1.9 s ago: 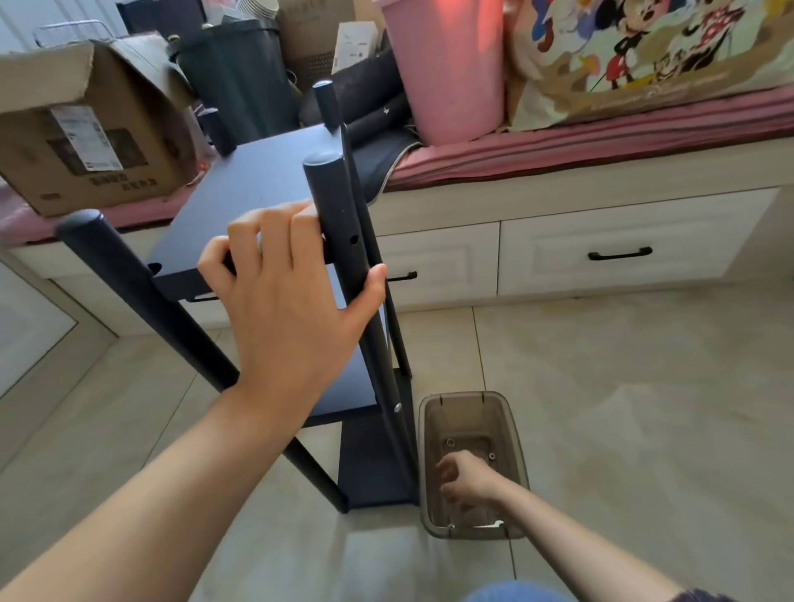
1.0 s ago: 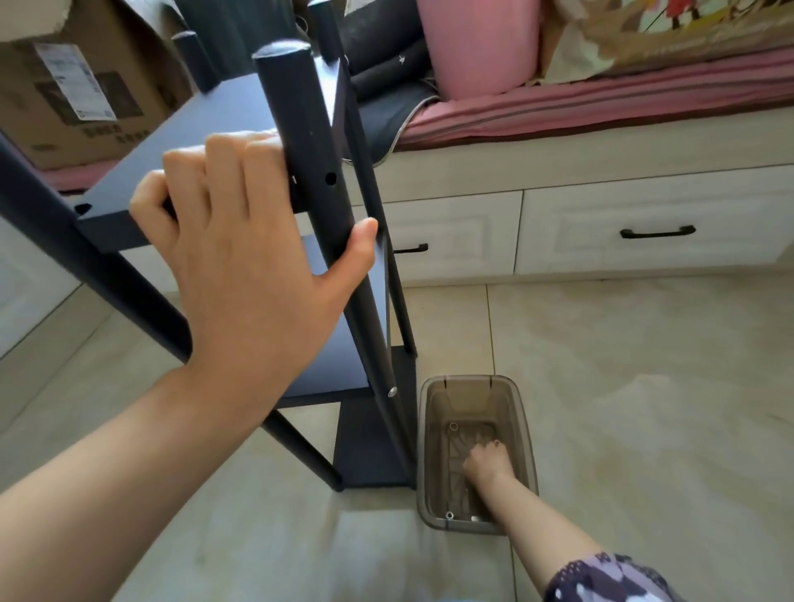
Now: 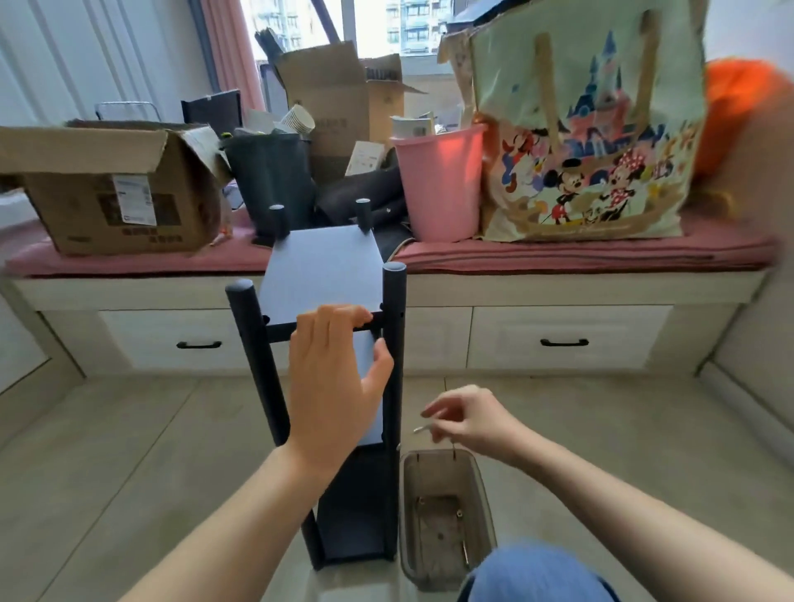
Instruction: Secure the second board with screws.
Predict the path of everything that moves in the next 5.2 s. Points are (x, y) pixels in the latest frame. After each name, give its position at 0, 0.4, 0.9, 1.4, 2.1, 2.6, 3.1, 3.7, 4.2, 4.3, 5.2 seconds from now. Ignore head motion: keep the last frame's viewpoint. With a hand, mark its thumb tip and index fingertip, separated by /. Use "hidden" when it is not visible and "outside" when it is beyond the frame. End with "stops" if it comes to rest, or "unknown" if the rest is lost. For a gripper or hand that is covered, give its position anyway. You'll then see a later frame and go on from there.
black three-tier shelf rack: (347, 397) (324, 392) (321, 382) (321, 378) (317, 382) stops
silver screw: (423, 427) (413, 310) (412, 315) (410, 321) (401, 320) stops
left hand: (377, 337)/(364, 323) (372, 328)/(378, 331) (365, 310)/(380, 304) (367, 314)/(387, 307) (365, 313)/(390, 308) (366, 315)/(387, 307) (367, 312)/(386, 304) (365, 313)/(386, 303) (365, 312)/(382, 305) stops
right hand: (431, 424)/(424, 420) (424, 312)/(422, 315) (412, 331)/(418, 329) (416, 332)/(418, 332) (401, 325)/(401, 324) (396, 316)/(411, 311) (398, 317)/(409, 311) (397, 321)/(409, 318) (398, 320)/(410, 322) (399, 321)/(411, 322) (394, 326)/(409, 331)

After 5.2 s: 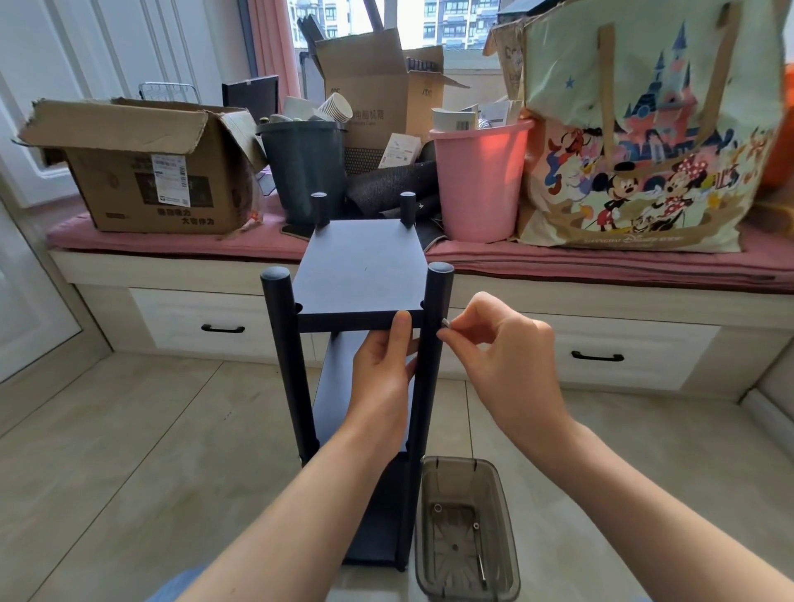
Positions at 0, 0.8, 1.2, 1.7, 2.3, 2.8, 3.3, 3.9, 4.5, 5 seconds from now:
left hand: (407, 312)/(425, 310) (408, 313)/(434, 306) (405, 314)/(429, 310) (403, 315)/(423, 313) (404, 315)/(419, 309) (407, 311)/(429, 305) (405, 312)/(420, 303) (406, 314)/(418, 304) (405, 314)/(416, 302) (406, 315)/(407, 298)
right hand: (439, 330)/(455, 337) (437, 329)/(453, 332) (435, 331)/(451, 334) (434, 329)/(449, 330) (434, 324)/(445, 323) (441, 321)/(451, 316) (438, 319)/(446, 323) (440, 320)/(446, 319) (438, 317)/(444, 318) (434, 318)/(449, 303)

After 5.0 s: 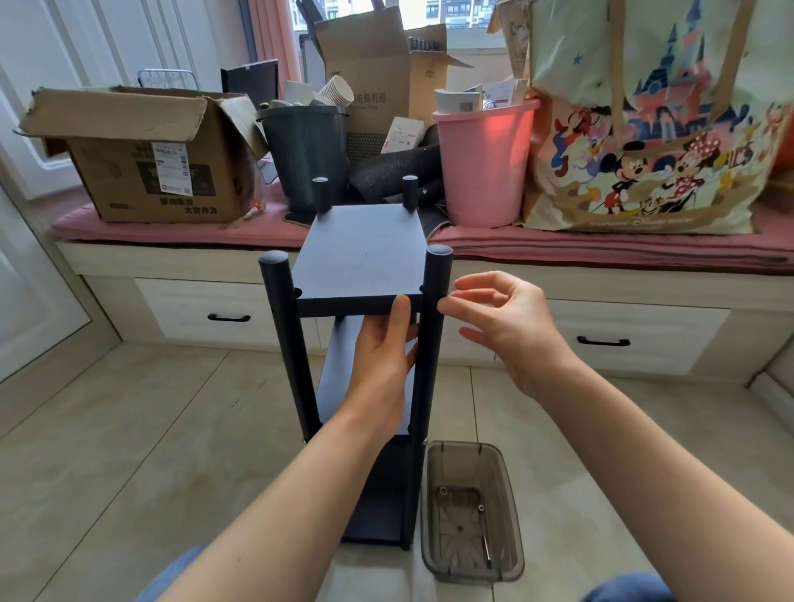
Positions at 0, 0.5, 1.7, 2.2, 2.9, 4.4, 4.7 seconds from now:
black three-tier shelf rack: (352, 367) (367, 373) (389, 366) (406, 376) (419, 361) (273, 371) (204, 398)
left hand: (408, 299)/(409, 283) (423, 311)/(401, 290) (439, 300)/(401, 272) (437, 294)/(403, 274) (445, 294)/(410, 283) (258, 264)/(249, 271) (90, 335)/(96, 367)
right hand: (436, 302)/(451, 287) (441, 302)/(437, 289) (475, 348)/(463, 356) (463, 486)/(461, 491) (468, 499)/(464, 501) (332, 352)/(319, 363) (241, 366)/(229, 379)

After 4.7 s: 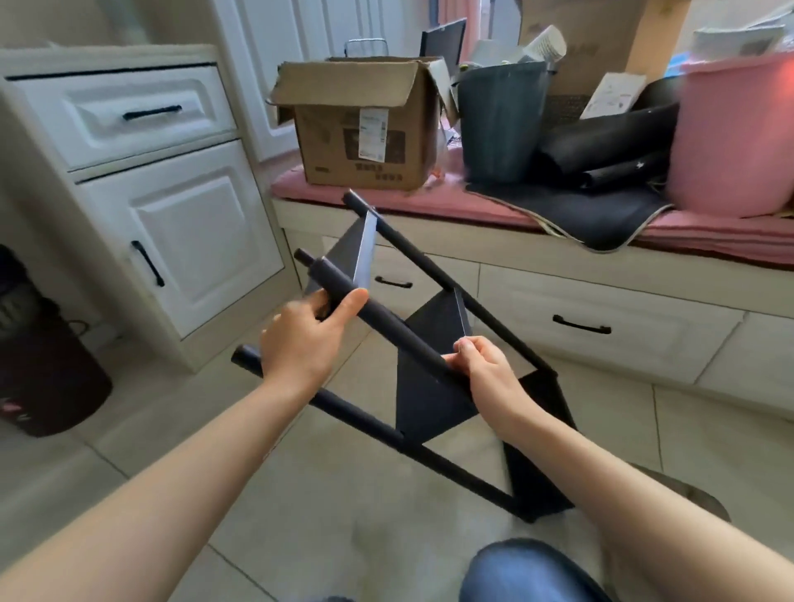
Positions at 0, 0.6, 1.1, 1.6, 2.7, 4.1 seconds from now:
black three-tier shelf rack: (432, 366) (383, 425) (384, 435) (382, 432) (382, 423) (379, 425)
left hand: (360, 288)/(354, 318) (272, 481)/(274, 477) (288, 506)/(292, 503) (289, 526)/(283, 498) (295, 531)/(303, 487) (296, 528)/(305, 488)
right hand: (458, 340)/(444, 350) (376, 435)/(371, 445) (378, 455)/(375, 464) (372, 466)/(371, 473) (316, 492)/(315, 498) (293, 514)/(292, 514)

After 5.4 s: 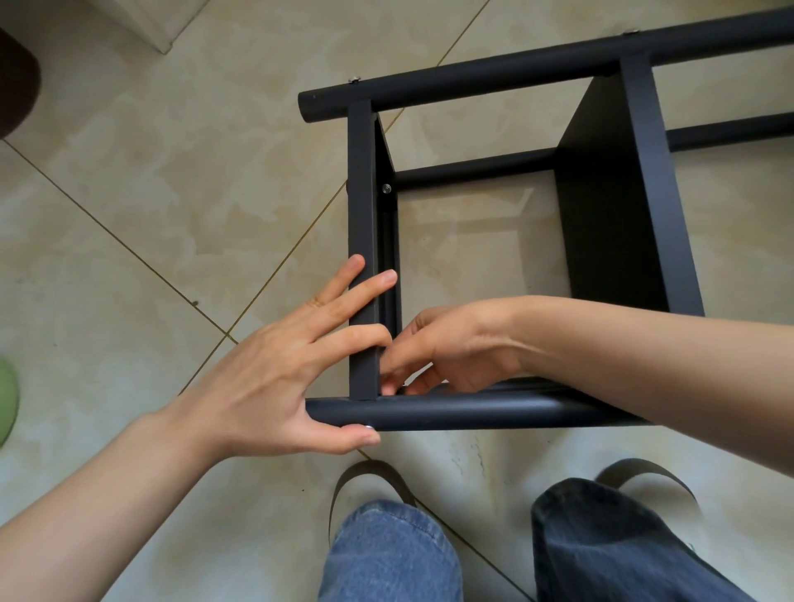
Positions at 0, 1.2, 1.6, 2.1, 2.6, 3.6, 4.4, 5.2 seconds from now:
black three-tier shelf rack: (613, 230) (611, 230) (608, 231) (608, 230) (608, 230) (608, 230) (612, 225) (656, 268)
left hand: (384, 431)/(398, 342) (385, 432)/(396, 341) (384, 431)/(395, 341) (387, 431)/(395, 342) (387, 430)/(397, 340) (387, 430)/(395, 345) (381, 423)/(398, 325) (371, 428)/(324, 352)
right hand: (372, 382)/(385, 393) (374, 385)/(378, 392) (375, 381)/(384, 393) (375, 386)/(387, 397) (374, 388)/(386, 399) (374, 384)/(380, 396) (374, 378)/(383, 393) (460, 426)/(421, 385)

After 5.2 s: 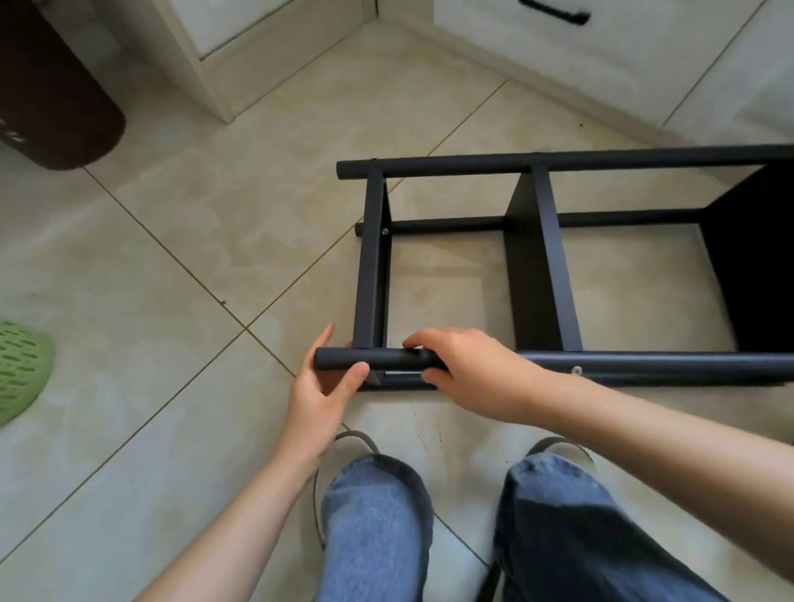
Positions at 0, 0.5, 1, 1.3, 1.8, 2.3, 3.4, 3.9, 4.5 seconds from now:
black three-tier shelf rack: (540, 273) (550, 260) (600, 193) outside hidden hidden hidden hidden hidden
silver screw: hidden (369, 349) (370, 211) outside hidden hidden hidden hidden hidden
left hand: (366, 368)/(334, 326) (390, 357)/(378, 345) (374, 242)/(345, 150) outside unknown
right hand: (424, 366)/(401, 344) (433, 349)/(409, 331) (437, 238)/(421, 205) outside unknown

